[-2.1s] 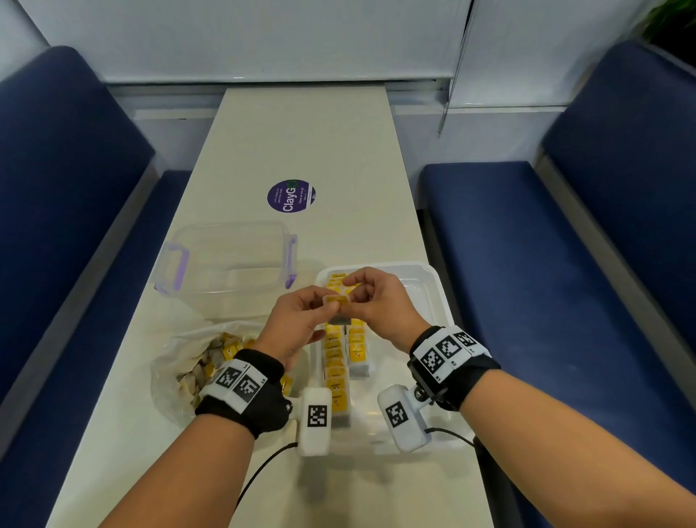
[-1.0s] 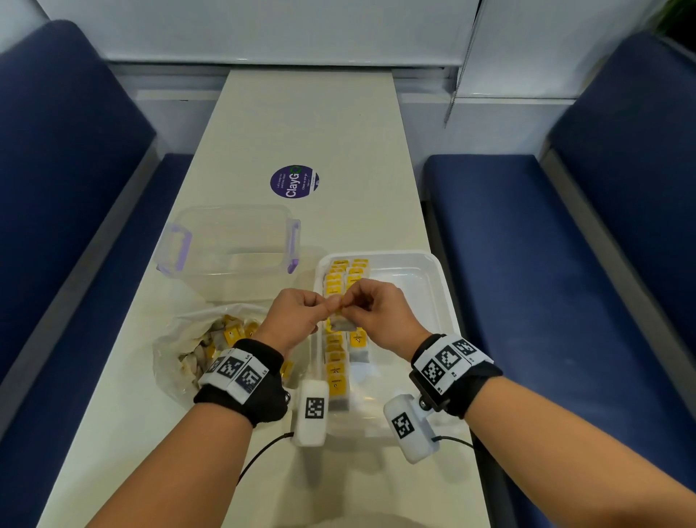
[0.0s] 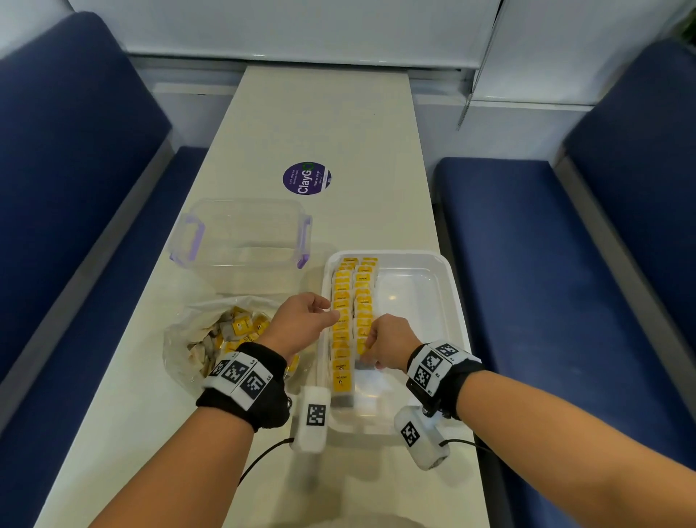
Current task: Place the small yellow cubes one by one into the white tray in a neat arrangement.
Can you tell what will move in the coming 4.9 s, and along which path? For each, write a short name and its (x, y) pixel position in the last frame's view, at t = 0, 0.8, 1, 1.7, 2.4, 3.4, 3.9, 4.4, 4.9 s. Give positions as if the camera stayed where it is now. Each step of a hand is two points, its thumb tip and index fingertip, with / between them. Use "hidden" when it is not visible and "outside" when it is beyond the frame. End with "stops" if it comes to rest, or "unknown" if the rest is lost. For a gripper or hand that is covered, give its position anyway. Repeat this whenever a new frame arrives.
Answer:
clear plastic bag of yellow packets: (220, 342) (246, 346) (227, 352) (217, 354) (217, 358) stops
small yellow-labelled packet: hidden hidden hidden hidden hidden hidden hidden (290, 325) (342, 303)
handful of yellow-labelled packets: hidden hidden hidden hidden (217, 351) (212, 315) (231, 320) (265, 337) (311, 330)
left hand: (338, 310)/(330, 303) (230, 308)/(220, 287) (204, 341)/(164, 306) (181, 324)/(186, 326) (190, 325)/(197, 321) (169, 267)/(226, 277) (232, 291)/(241, 283) (282, 302)/(291, 297) (341, 304)/(334, 305)
right hand: (359, 362)/(371, 350) (291, 312)/(282, 306) (242, 339)/(237, 333) (221, 385)/(223, 327) (220, 365)/(207, 342) (194, 307)/(179, 299) (241, 313)/(223, 288) (288, 294)/(284, 291) (348, 295)/(344, 289)

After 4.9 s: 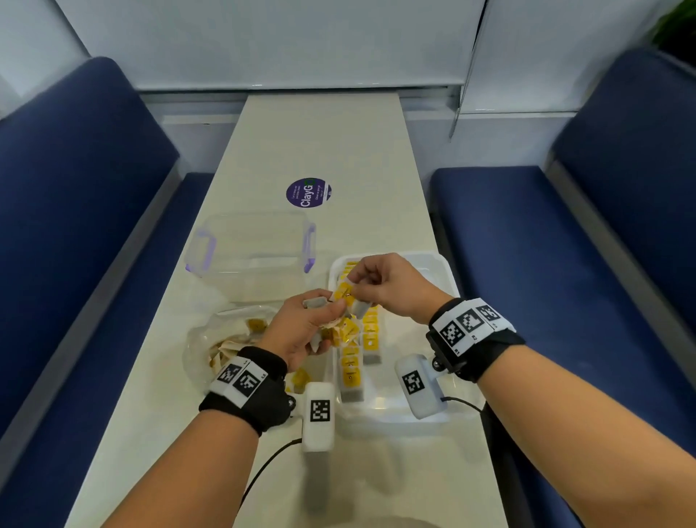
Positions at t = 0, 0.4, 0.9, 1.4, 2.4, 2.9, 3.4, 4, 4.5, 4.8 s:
small yellow-labelled packet: (348, 297) (366, 308) (358, 299) (363, 292) (372, 347) stops
small yellow-labelled packet: (346, 329) (351, 335) (348, 328) (352, 324) (336, 334) (338, 336) (336, 336) (340, 335) (341, 331) (338, 313)
handful of yellow-labelled packets: (321, 323) (331, 322) (329, 315) (332, 312) (316, 321) (317, 322) (316, 323) (319, 322) (316, 320) (313, 314)
left hand: (347, 298)/(341, 300) (355, 305)/(352, 303) (352, 298)/(351, 297) (358, 294)/(357, 292) (340, 305)/(341, 303) (340, 307)/(342, 304) (339, 309)/(340, 304) (342, 308)/(342, 304) (340, 302)/(340, 304) (330, 288)/(330, 294)
right hand: (354, 290)/(349, 284) (373, 292)/(372, 292) (364, 304)/(366, 309) (356, 299)/(372, 310) (377, 352)/(386, 362) (370, 359)/(381, 358) (366, 360)/(383, 347) (366, 348)/(383, 346) (359, 338)/(367, 315) (339, 334)/(344, 312)

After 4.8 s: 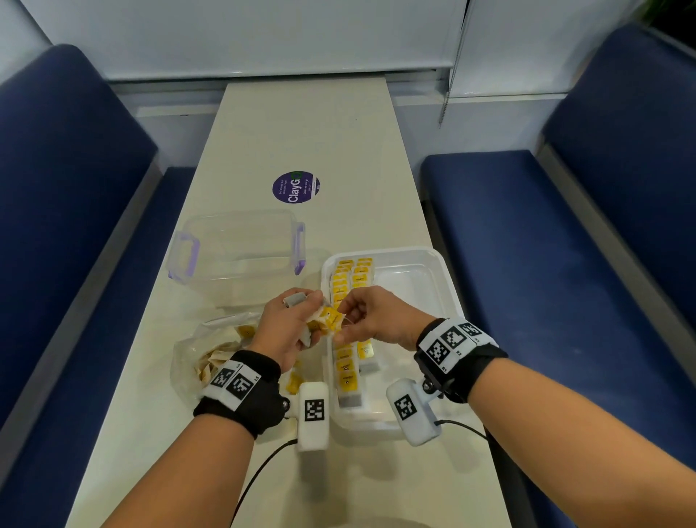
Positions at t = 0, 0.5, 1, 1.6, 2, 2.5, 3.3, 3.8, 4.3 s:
small yellow-labelled packet: (332, 319) (355, 310) (346, 316) (344, 297) (354, 315) (345, 298) (347, 291) (366, 348) (369, 364)
handful of yellow-labelled packets: (306, 321) (310, 330) (323, 327) (322, 313) (327, 321) (319, 310) (324, 308) (316, 313) (313, 316)
left hand: (322, 292)/(322, 299) (334, 305)/(331, 294) (351, 320)/(341, 322) (349, 300)/(336, 302) (355, 312)/(346, 312) (344, 295)/(336, 298) (347, 291)/(347, 292) (334, 296)/(335, 300) (333, 300)/(332, 304)
right hand: (334, 342)/(338, 317) (354, 297)/(346, 298) (353, 285)/(349, 285) (353, 296)/(347, 299) (361, 279)/(362, 286) (350, 295)/(344, 296) (353, 298)/(365, 278) (377, 354)/(377, 347) (377, 372)/(374, 363)

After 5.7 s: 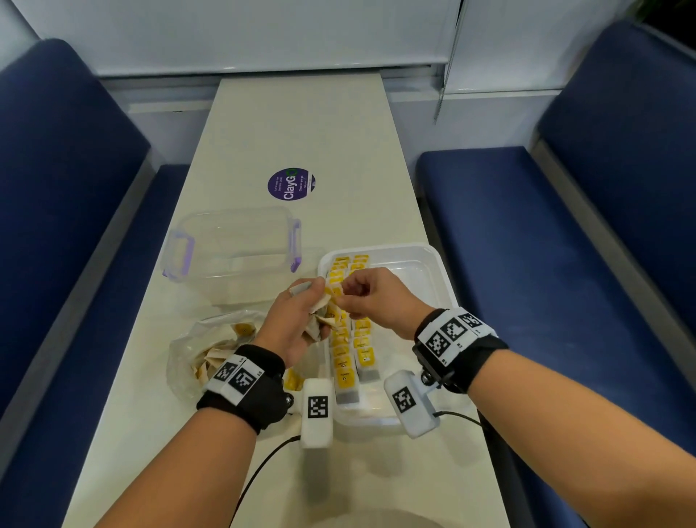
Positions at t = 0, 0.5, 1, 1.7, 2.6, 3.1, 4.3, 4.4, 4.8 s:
small yellow-labelled packet: (333, 297) (351, 285) (349, 307) (348, 296) (367, 368) stops
left hand: (324, 278)/(330, 285) (331, 292)/(337, 286) (348, 306)/(341, 310) (344, 293)/(341, 293) (331, 298)/(331, 304) (328, 293)/(333, 295) (349, 304)/(345, 306) (351, 307)/(345, 310) (351, 305)/(356, 294)
right hand: (335, 300)/(342, 298) (358, 270)/(352, 269) (355, 284)/(353, 282) (347, 301)/(355, 280) (374, 380)/(372, 367) (365, 377)/(371, 368) (357, 292)/(359, 295) (362, 288)/(365, 292) (353, 307)/(358, 313)

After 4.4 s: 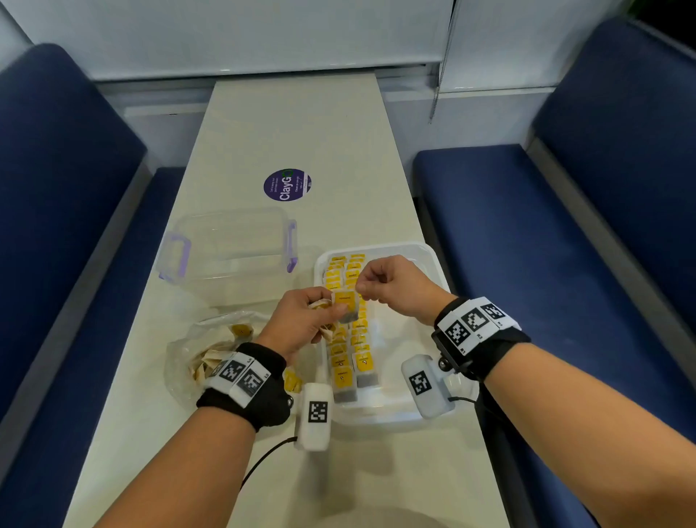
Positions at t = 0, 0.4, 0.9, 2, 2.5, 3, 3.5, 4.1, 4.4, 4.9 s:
small yellow-labelled packet: (346, 304) (347, 304) (346, 294) (365, 377) stops
small yellow-labelled packet: hidden hidden hidden hidden hidden hidden (331, 308) (343, 282) (356, 289) (358, 282)
handful of yellow-labelled packets: (323, 318) (324, 315) (323, 317) (320, 323) (317, 323) (319, 316) (317, 311) (323, 308) (328, 297) (330, 294)
left hand: (347, 306)/(341, 309) (346, 304)/(351, 293) (344, 292)/(342, 306) (331, 302)/(329, 305) (323, 299)/(317, 297) (321, 297)/(318, 298) (318, 289)/(320, 289) (321, 271)/(327, 280) (353, 281)/(350, 273) (353, 282)/(344, 283)
right hand: (357, 287)/(360, 291) (349, 307)/(354, 312) (351, 298)/(361, 285) (368, 392)/(371, 372) (357, 376)/(369, 364) (374, 315)/(376, 319) (363, 289)/(362, 293) (348, 270)/(343, 270) (343, 267)/(343, 263) (360, 279)/(371, 275)

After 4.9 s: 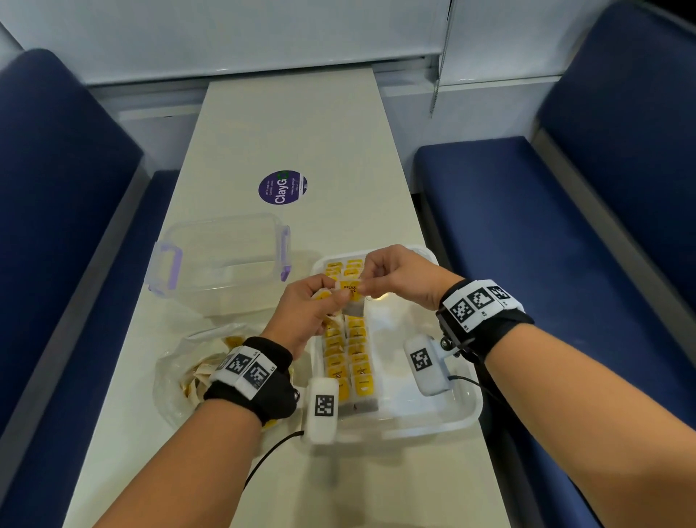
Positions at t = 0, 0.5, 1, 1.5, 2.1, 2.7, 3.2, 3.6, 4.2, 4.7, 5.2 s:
small yellow-labelled packet: (352, 293) (358, 290) (347, 280) (376, 271) (375, 271) hidden hidden hidden (373, 264) stops
small yellow-labelled packet: hidden hidden hidden hidden hidden (322, 293) (343, 300) (340, 301) (345, 291) (347, 286) (377, 280)
handful of yellow-labelled packets: (324, 306) (329, 303) (325, 301) (322, 307) (306, 314) (306, 305) (310, 306) (320, 303) (322, 297) (326, 300) (315, 318)
left hand: (348, 292)/(338, 294) (355, 296)/(353, 290) (343, 277)/(339, 278) (333, 294)/(326, 293) (314, 301)/(311, 301) (316, 287)/(313, 290) (323, 291)/(323, 278) (343, 295)/(336, 297) (344, 287)/(342, 286) (341, 275)/(337, 286) (320, 296)/(321, 295)
right hand: (355, 290)/(366, 286) (353, 273)/(352, 268) (359, 268)/(361, 268) (378, 269)/(379, 264) (377, 279)/(373, 266) (338, 273)/(342, 274) (340, 290)/(357, 288) (348, 277)/(351, 281) (346, 297)/(343, 301) (348, 285)/(353, 277) (380, 286)/(379, 278)

